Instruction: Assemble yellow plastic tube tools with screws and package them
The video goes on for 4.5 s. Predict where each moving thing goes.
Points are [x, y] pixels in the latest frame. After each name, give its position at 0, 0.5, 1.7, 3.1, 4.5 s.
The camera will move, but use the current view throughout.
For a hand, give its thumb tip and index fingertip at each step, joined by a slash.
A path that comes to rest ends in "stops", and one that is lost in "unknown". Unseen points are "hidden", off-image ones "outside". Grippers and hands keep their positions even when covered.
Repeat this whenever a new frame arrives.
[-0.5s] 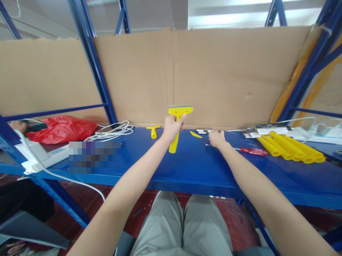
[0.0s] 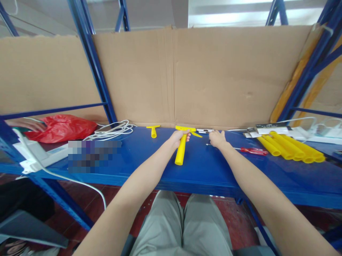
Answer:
yellow plastic scraper with long tube handle: [182, 144] [183, 151] [183, 150] [175, 147] [175, 146]
left hand: [190, 130]/[190, 132] [194, 133]/[195, 132] [193, 130]/[195, 132] [183, 135]/[183, 135] [183, 136]/[182, 137]
right hand: [213, 139]/[209, 138] [198, 135]/[198, 138] [195, 135]/[195, 132] [194, 137]/[194, 136] [213, 140]/[215, 140]

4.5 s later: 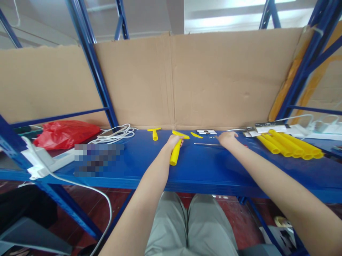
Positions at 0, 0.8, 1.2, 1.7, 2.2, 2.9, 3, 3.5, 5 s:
red-handled screwdriver: [222, 145] [213, 144] [215, 134] [217, 134] [217, 134] [215, 135] [214, 136] [211, 138] [209, 139]
left hand: [184, 137]/[183, 138] [185, 137]/[186, 138] [185, 137]/[186, 139] [185, 138]/[185, 139] [185, 140]/[185, 141] [183, 140]/[183, 142] [181, 140]/[182, 142] [179, 140]/[179, 142] [178, 141]/[177, 142]
right hand: [214, 140]/[216, 140] [218, 144]/[214, 144] [219, 135]/[218, 134] [221, 135]/[219, 134] [220, 135]/[218, 133] [219, 136]/[217, 135] [218, 137]/[216, 137] [211, 141]/[212, 139] [208, 143]/[212, 144]

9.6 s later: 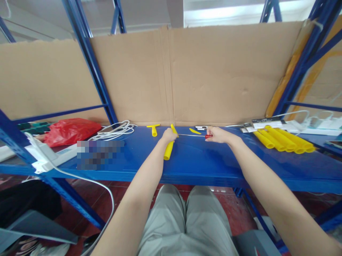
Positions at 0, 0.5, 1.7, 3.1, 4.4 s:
yellow plastic scraper with long tube handle: [170, 144] [170, 144] [172, 144] [175, 144] [180, 144]
red-handled screwdriver: [206, 136] [205, 137] [207, 137] [216, 138] [214, 137]
left hand: [176, 136]/[176, 137] [176, 136]/[175, 136] [178, 136]/[177, 137] [178, 134]/[175, 128] [190, 137]/[194, 132]
right hand: [206, 140]/[207, 136] [205, 140]/[206, 136] [207, 139]/[209, 140] [214, 139]/[216, 138] [213, 134]/[210, 134]

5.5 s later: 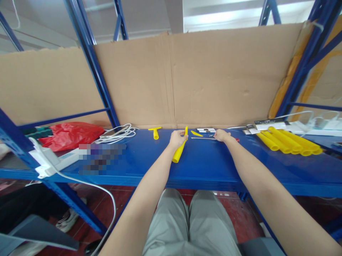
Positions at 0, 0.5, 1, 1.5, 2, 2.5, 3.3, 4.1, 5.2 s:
red-handled screwdriver: [216, 139] [216, 139] [216, 139] [216, 139] [216, 139] [216, 139] [216, 139] [218, 140] [216, 129]
left hand: [187, 136]/[188, 132] [187, 137]/[186, 132] [194, 136]/[190, 132] [195, 137]/[190, 133] [195, 137]/[190, 133] [194, 137]/[190, 133] [195, 136]/[190, 133] [184, 135]/[180, 131] [183, 136]/[180, 132]
right hand: [214, 136]/[213, 137] [203, 130]/[202, 133] [194, 130]/[194, 133] [193, 131]/[194, 134] [192, 131]/[194, 134] [192, 131]/[194, 131] [191, 130]/[191, 134] [218, 141]/[222, 138] [216, 131]/[214, 130]

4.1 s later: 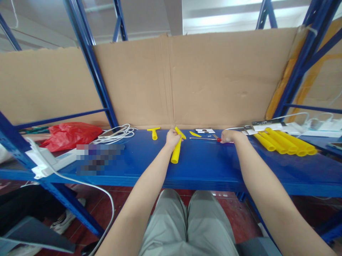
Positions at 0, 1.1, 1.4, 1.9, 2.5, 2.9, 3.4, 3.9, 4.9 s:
red-handled screwdriver: [216, 140] [214, 130] [212, 131] [213, 131] [213, 131] [212, 131] [208, 132] [207, 133] [206, 135]
left hand: [183, 136]/[179, 132] [181, 137]/[179, 133] [183, 137]/[180, 133] [183, 137]/[181, 133] [184, 138]/[182, 133] [182, 138]/[180, 133] [177, 137]/[176, 132] stops
right hand: [216, 141]/[220, 139] [214, 132]/[213, 131] [212, 132]/[211, 131] [213, 132]/[212, 131] [213, 132]/[212, 132] [212, 132]/[211, 131] [207, 137]/[209, 136] [209, 136]/[208, 133] [205, 138]/[210, 140]

